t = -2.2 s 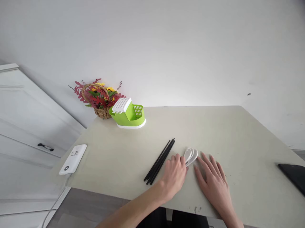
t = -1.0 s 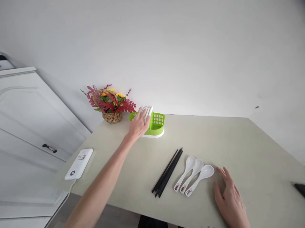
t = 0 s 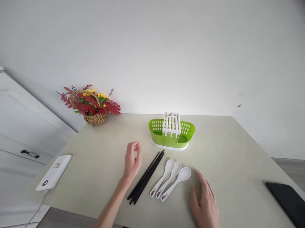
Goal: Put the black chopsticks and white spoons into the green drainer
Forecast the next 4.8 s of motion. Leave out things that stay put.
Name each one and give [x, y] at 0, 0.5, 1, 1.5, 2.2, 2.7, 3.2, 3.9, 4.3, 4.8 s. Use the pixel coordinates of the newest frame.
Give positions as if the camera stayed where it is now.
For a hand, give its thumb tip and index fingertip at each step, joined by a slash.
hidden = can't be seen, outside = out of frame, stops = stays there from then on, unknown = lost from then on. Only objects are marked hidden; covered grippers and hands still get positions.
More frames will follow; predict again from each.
green drainer: [172, 134] [172, 134] [172, 134] [172, 134] [172, 134] [172, 134] [172, 134] [175, 138] [176, 141] [176, 141]
pair of black chopsticks: [144, 175] [144, 175] [145, 172] [143, 169] [145, 171] [143, 170] [134, 167] [127, 167] stops
left hand: [141, 147]/[141, 144] [141, 185]/[137, 177] [140, 182]/[138, 179] [136, 184]/[135, 183] [135, 186]/[134, 186] [130, 184]/[130, 183] [123, 181]/[121, 180] [115, 183]/[114, 182] stops
right hand: [194, 186]/[197, 172] [193, 185]/[197, 171] [194, 186]/[197, 172] [194, 188]/[197, 174] [193, 188]/[194, 175] [194, 187]/[195, 175] [191, 156]/[184, 143] [196, 160]/[191, 147] [199, 166]/[202, 150] [205, 188]/[207, 177]

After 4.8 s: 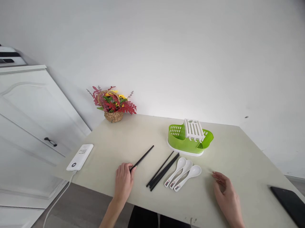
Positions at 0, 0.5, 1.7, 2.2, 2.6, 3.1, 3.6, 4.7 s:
pair of black chopsticks: [142, 158] [141, 154] [150, 164] [148, 163] [147, 168] [146, 167] [144, 164] [141, 162]
left hand: [135, 168]/[133, 169] [134, 168]/[134, 171] [148, 170]/[151, 172] [148, 172]/[151, 172] [149, 174]/[151, 173] [147, 172]/[147, 172] [147, 170]/[146, 170] [143, 170]/[145, 169]
right hand: [215, 181]/[216, 174] [215, 181]/[216, 175] [149, 162]/[148, 167] [145, 160]/[147, 166] [146, 162]/[150, 167] [145, 162]/[149, 168] [141, 156]/[147, 164] [138, 153]/[142, 160]

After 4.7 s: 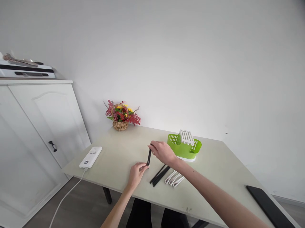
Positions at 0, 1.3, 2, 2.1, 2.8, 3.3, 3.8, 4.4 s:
pair of black chopsticks: [149, 156] [149, 157] [149, 157] [149, 157] [149, 156] [149, 156] [150, 156] [168, 129]
right hand: [150, 146]/[152, 151] [149, 144]/[152, 149] [149, 144]/[152, 150] [149, 144]/[151, 149] [150, 144]/[152, 150] [150, 144]/[152, 150] [150, 144]/[152, 150] [178, 116]/[178, 122]

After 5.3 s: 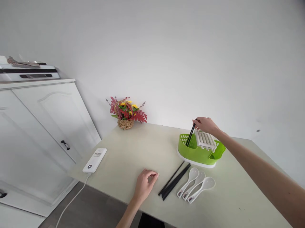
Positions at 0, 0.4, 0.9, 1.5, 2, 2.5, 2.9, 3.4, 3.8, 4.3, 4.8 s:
pair of black chopsticks: [172, 179] [172, 179] [172, 179] [173, 175] [176, 175] [176, 170] [171, 170] [167, 167] [167, 164] [170, 167] [166, 170]
left hand: [158, 174]/[159, 179] [158, 174]/[159, 179] [162, 178]/[161, 182] [170, 185]/[165, 184] [169, 180]/[166, 182] [164, 175]/[162, 177] [161, 174]/[159, 176] [157, 176]/[157, 179] [157, 173]/[156, 178] [166, 181]/[165, 182] [164, 181]/[164, 180]
right hand: [194, 121]/[195, 127] [195, 116]/[197, 113] [182, 140]/[178, 139] [197, 165]/[197, 167] [203, 171]/[203, 173] [204, 173]/[203, 176] [202, 173]/[203, 177] [202, 175]/[203, 178] [202, 177]/[203, 181] [188, 168]/[184, 155] [169, 160]/[170, 164]

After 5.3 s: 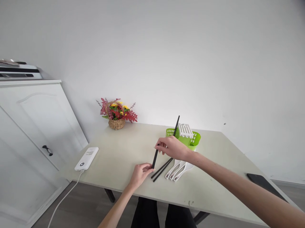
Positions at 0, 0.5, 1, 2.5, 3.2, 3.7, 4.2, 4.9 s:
pair of black chopsticks: [155, 158] [155, 158] [167, 131] [177, 126] stops
pair of black chopsticks: [162, 169] [162, 169] [162, 169] [162, 169] [165, 159] [168, 157] [163, 160] [159, 162]
left hand: [155, 169]/[154, 170] [155, 169]/[155, 170] [155, 167]/[156, 171] [156, 164]/[156, 168] [156, 168]/[157, 170] [164, 165]/[163, 166] [162, 168]/[162, 171] [159, 173]/[160, 173]
right hand: [156, 147]/[158, 151] [156, 148]/[159, 151] [178, 116]/[180, 120] [175, 122]/[173, 124] [207, 170]/[204, 171] [190, 158]/[187, 156] [165, 146]/[167, 151] [159, 149]/[163, 156]

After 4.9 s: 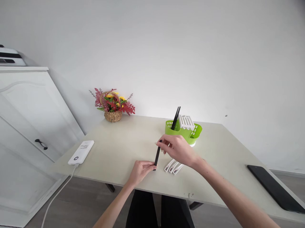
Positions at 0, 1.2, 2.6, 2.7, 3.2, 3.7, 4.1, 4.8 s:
pair of black chopsticks: [157, 156] [185, 106] [176, 117] [176, 117] [176, 117] [176, 117] [176, 117] hidden
white spoon: [179, 168] [179, 168] [179, 168] [179, 168] [184, 162] [186, 123] [175, 114] [165, 121]
right hand: [157, 143]/[162, 149] [189, 96]/[192, 101] [190, 142]/[190, 146] [192, 147]/[192, 149] [190, 151]/[192, 159] [198, 119]/[199, 121] [185, 108]/[185, 109] [166, 121]/[164, 120]

